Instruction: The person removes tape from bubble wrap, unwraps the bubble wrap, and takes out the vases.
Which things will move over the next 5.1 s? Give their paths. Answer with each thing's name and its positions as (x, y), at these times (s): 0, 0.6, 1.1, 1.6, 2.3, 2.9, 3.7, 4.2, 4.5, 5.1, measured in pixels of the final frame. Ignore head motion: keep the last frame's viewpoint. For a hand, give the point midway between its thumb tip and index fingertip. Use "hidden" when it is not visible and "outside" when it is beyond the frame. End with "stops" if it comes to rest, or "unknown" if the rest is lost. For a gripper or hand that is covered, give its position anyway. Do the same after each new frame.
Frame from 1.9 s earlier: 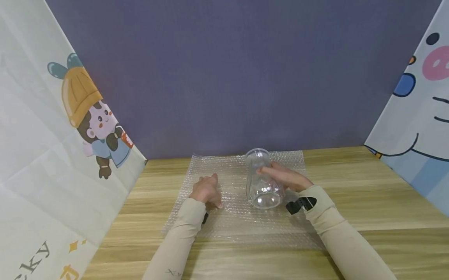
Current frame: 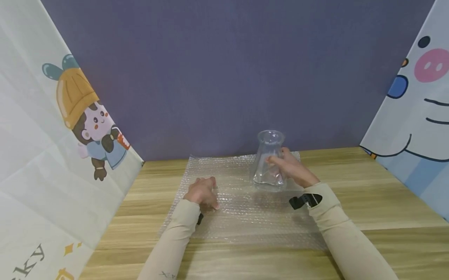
clear glass vase: (269, 159) (274, 156) (276, 155) (281, 151) (287, 148) (289, 148) (293, 147) (296, 145) (300, 144) (304, 144)
right hand: (271, 157) (279, 152) (282, 151) (287, 148) (294, 144) (295, 144) (299, 143) (303, 141) (306, 140) (309, 139)

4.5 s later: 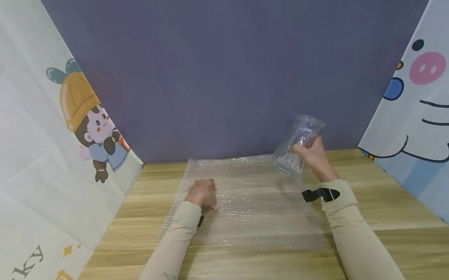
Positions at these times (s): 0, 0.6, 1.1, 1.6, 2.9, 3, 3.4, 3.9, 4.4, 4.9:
clear glass vase: (297, 145) (301, 145) (305, 144) (308, 143) (315, 144) (316, 144) (317, 144) (320, 146) (321, 147) (323, 150)
right hand: (303, 142) (306, 140) (309, 140) (312, 139) (317, 139) (319, 139) (321, 140) (323, 143) (327, 143) (328, 146)

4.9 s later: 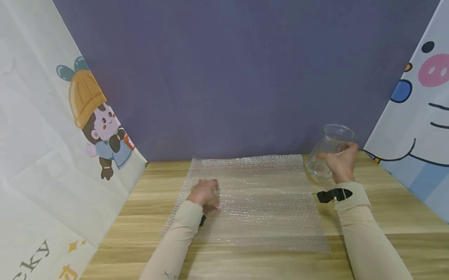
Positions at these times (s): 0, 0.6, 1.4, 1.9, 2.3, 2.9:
right hand: (333, 148) (334, 153) (336, 152) (340, 146) (348, 135) (322, 130)

